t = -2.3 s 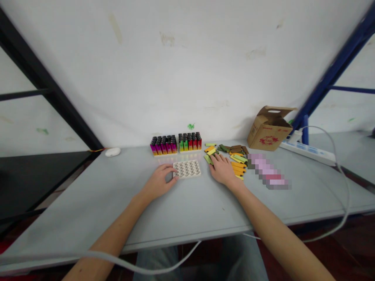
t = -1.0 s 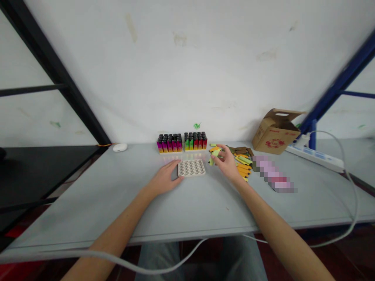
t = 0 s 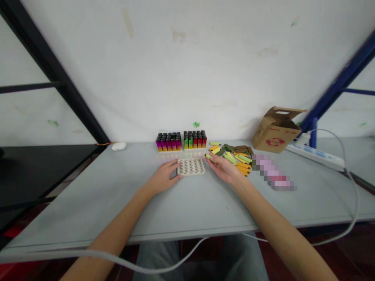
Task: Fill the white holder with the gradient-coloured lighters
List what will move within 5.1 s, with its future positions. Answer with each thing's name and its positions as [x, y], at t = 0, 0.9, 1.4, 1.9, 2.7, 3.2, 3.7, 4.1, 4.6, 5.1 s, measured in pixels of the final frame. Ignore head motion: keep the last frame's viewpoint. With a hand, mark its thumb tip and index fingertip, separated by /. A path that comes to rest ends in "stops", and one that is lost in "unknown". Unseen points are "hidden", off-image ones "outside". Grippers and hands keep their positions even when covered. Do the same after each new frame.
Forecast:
light green lighter: [209, 157] [211, 161] [211, 163] [216, 158] [214, 158] [217, 157] [216, 158] stops
right hand: [210, 159]/[210, 153] [208, 158]/[207, 154] [208, 156]/[202, 157] [216, 154]/[216, 163] [214, 156]/[214, 163] [217, 151]/[216, 162] [215, 150]/[216, 161] [214, 153]/[216, 163] [215, 153]/[213, 162] [213, 152]/[213, 160]

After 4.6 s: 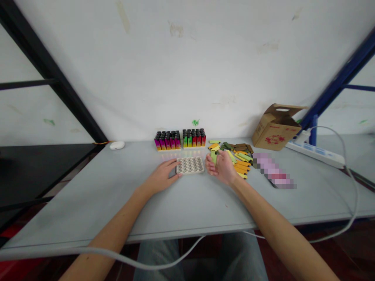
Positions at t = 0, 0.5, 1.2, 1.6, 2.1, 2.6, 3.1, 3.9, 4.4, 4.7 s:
right hand: [215, 151]/[213, 160] [212, 150]/[212, 158] [212, 150]/[211, 161] [208, 152]/[207, 161] [207, 154]/[203, 162] [209, 155]/[208, 162] [209, 157]/[208, 163] [210, 153]/[208, 160] stops

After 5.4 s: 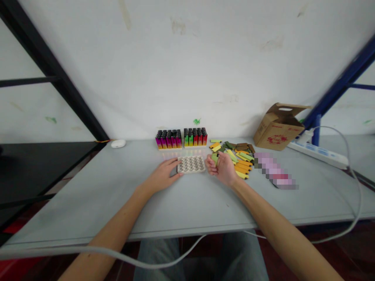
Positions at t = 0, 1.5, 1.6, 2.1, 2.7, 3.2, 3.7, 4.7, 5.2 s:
light green lighter: [214, 158] [213, 157] [214, 157] [212, 158] [217, 158] [222, 157] [221, 159] [212, 162] [212, 162]
right hand: [215, 152]/[214, 163] [214, 151]/[211, 161] [216, 150]/[212, 161] [210, 152]/[210, 162] [216, 151]/[218, 165] [220, 149]/[224, 166] [222, 153]/[224, 168] [214, 166]/[209, 163] [214, 167]/[208, 164]

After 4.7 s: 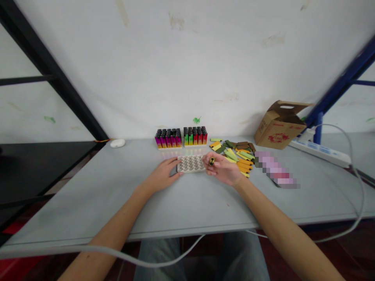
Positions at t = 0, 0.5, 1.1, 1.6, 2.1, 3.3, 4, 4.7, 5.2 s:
light green lighter: [212, 161] [212, 161] [209, 161] [204, 159] [194, 163] [188, 164] stops
yellow lighter: [230, 160] [230, 160] [230, 160] [230, 160] [230, 160] [208, 155] [212, 161] [211, 155] [215, 154]
right hand: [214, 166]/[209, 163] [214, 166]/[208, 163] [210, 162]/[207, 162] [200, 161]/[202, 159] [192, 168]/[194, 162] [212, 151]/[208, 149] [214, 159]/[214, 158] [213, 149]/[211, 150] [215, 150]/[216, 151]

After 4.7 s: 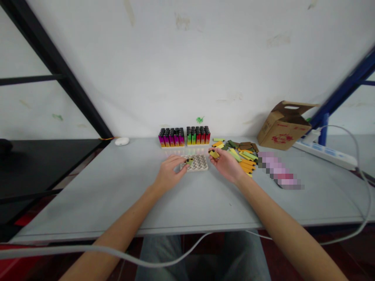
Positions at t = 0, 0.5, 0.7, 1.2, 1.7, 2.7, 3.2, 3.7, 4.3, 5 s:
light green lighter: [189, 162] [189, 162] [189, 162] [189, 162] [189, 162] [193, 160] [210, 157] [216, 155] [215, 156] [222, 156]
left hand: [188, 165]/[189, 163] [188, 165]/[188, 164] [188, 165]/[188, 164] [188, 165]/[188, 164] [188, 165]/[188, 164] [193, 166]/[192, 165] [190, 166]/[191, 168] [189, 166]/[190, 170] stops
right hand: [215, 148]/[213, 150] [217, 149]/[219, 151] [219, 149]/[221, 150] [220, 149]/[223, 151] [221, 147]/[220, 146] [191, 165]/[189, 164] [210, 150]/[204, 155] [216, 152]/[215, 160] [215, 151]/[213, 161] [222, 148]/[224, 166]

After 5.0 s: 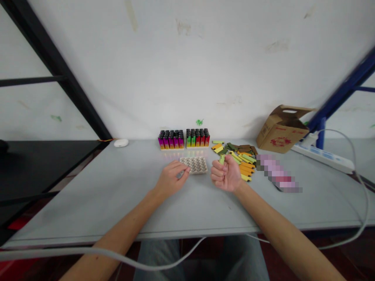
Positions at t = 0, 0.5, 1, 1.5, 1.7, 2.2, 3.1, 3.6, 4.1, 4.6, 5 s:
light green lighter: [222, 159] [210, 163] [209, 163] [207, 168] [206, 168] [205, 168] [204, 166] [214, 160] stops
left hand: [189, 170]/[190, 173] [191, 168]/[192, 168] [202, 166]/[201, 163] [202, 168]/[202, 167] [202, 169]/[202, 168] [201, 168]/[201, 168] [197, 163]/[197, 162] [185, 154]/[186, 159] [184, 156]/[188, 162] stops
right hand: [222, 151]/[223, 169] [216, 158]/[209, 167] [204, 172]/[203, 171] [201, 177]/[202, 180] [200, 178]/[200, 180] [200, 179]/[202, 181] [202, 171]/[202, 174] [215, 155]/[214, 166] [214, 157]/[213, 164] [213, 156]/[213, 164] [213, 154]/[211, 164]

